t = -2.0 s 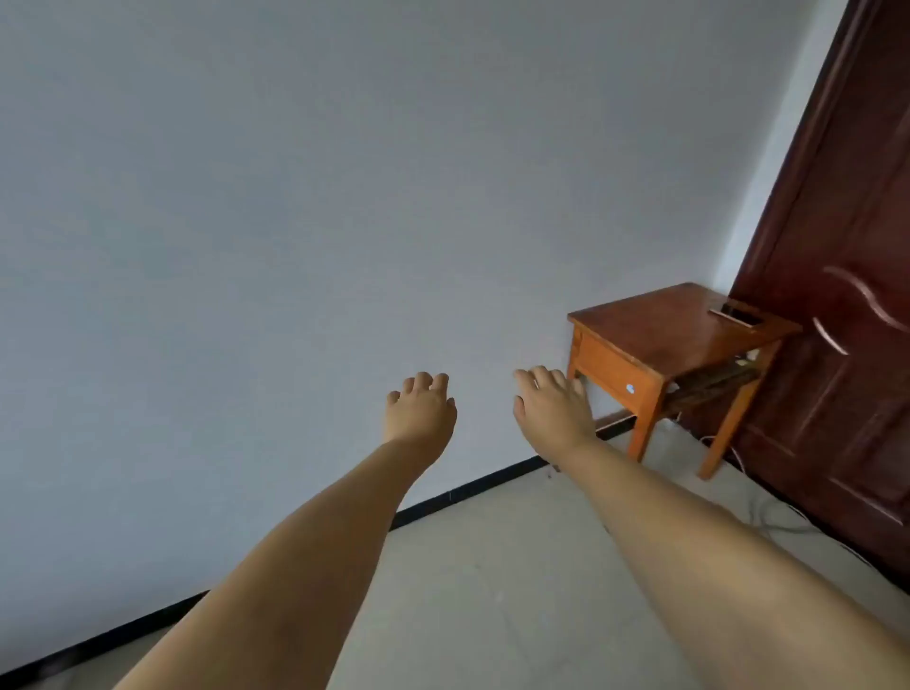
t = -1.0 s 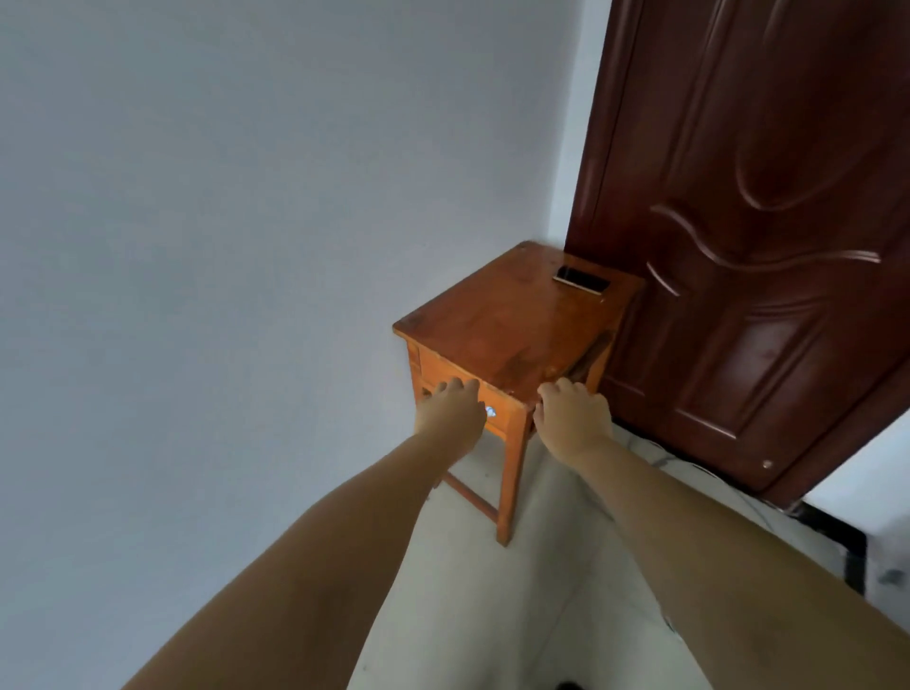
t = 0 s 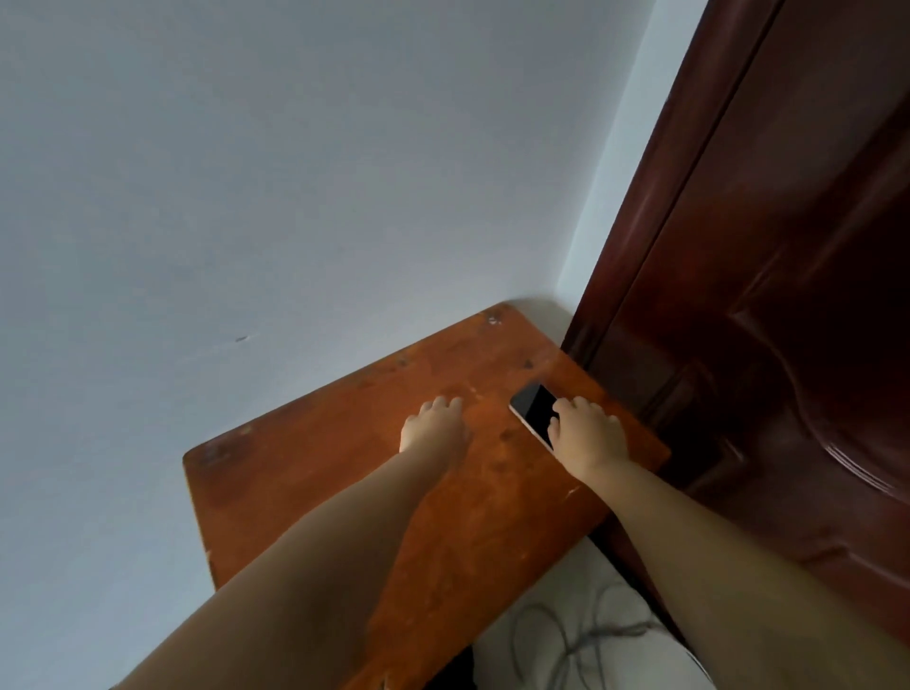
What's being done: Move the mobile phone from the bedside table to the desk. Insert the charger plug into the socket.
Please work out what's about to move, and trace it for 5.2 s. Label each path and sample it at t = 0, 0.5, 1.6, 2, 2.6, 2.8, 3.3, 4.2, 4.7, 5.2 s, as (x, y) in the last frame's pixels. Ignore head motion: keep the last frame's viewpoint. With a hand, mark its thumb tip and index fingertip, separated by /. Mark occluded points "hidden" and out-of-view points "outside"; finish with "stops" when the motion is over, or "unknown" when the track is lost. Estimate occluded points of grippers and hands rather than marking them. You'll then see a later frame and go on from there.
black smartphone: (537, 408) (544, 415) (340, 443) outside hidden hidden hidden hidden hidden hidden
left hand: (465, 422)/(457, 399) (486, 425)/(469, 399) (257, 535)/(231, 514) outside unknown
right hand: (553, 412)/(555, 404) (527, 436)/(567, 408) (342, 478)/(365, 417) outside unknown

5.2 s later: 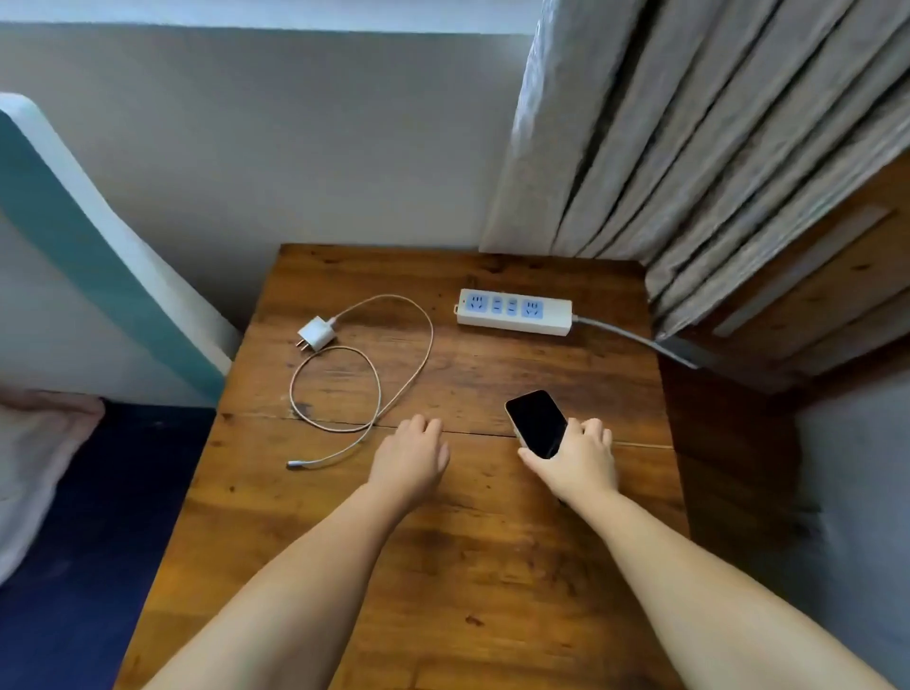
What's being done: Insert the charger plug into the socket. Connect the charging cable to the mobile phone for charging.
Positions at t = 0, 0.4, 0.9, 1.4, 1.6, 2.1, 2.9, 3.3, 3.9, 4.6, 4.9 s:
black smartphone: (542, 428) (530, 432) (542, 453) (542, 453) (542, 453) (542, 453) (542, 453) (542, 453) (542, 453) (539, 444) (541, 437)
white charger plug: (316, 334) (316, 334) (316, 334) (313, 338) (316, 331) (507, 281) (517, 296) (505, 302) (513, 294) stops
white charging cable: (363, 384) (363, 384) (363, 384) (367, 395) (366, 401) (448, 398) (466, 399) (471, 401) (495, 353) (571, 365) (570, 364)
left hand: (445, 439)/(435, 425) (450, 445)/(444, 413) (417, 445)/(414, 405) (331, 464)/(316, 462) (327, 448)/(318, 451) (406, 418)/(409, 417) (428, 417)/(431, 417) (434, 413)/(438, 413) (467, 405)/(463, 402) (514, 460)/(512, 442) (522, 439)/(535, 436)
right hand: (520, 442)/(567, 427) (510, 450)/(559, 420) (475, 387)/(498, 366) (331, 332)/(311, 318) (325, 339)/(318, 316) (509, 290)/(518, 263) (522, 304)/(523, 286) (514, 308)/(512, 295) (470, 401)/(455, 390) (561, 426)/(565, 447) (567, 424)/(567, 448)

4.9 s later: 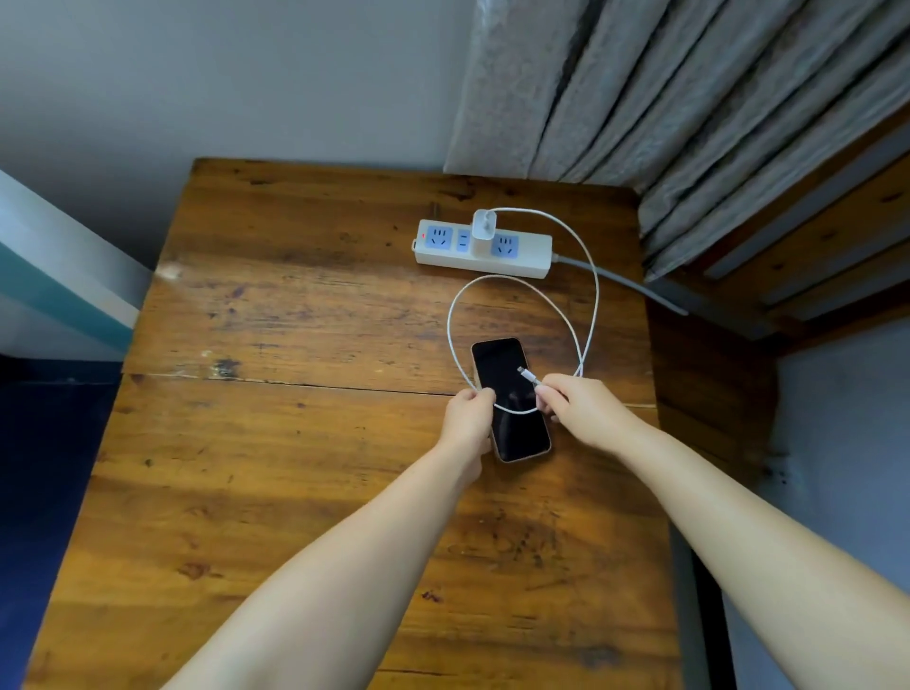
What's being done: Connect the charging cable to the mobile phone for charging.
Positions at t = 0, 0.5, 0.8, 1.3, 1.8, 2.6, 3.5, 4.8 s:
black smartphone: (510, 400) (379, 377) (316, 337) (312, 340) (319, 330) (323, 332) (284, 339) (207, 366)
white charging cable: (547, 313) (511, 323) (476, 387) (462, 391) (485, 386) (504, 372) stops
left hand: (490, 401)/(504, 397) (361, 383)/(366, 371) (303, 353)/(309, 338) (300, 352)/(308, 337) (308, 345)/(311, 315) (298, 344)/(321, 317) (267, 351)/(288, 327) (140, 369)/(187, 377)
right hand: (541, 384)/(540, 412) (471, 347)/(455, 371) (365, 387)/(350, 424) (354, 391)/(347, 439) (361, 409)/(353, 424) (375, 345)/(352, 348) (335, 342)/(311, 340) (260, 355)/(240, 350)

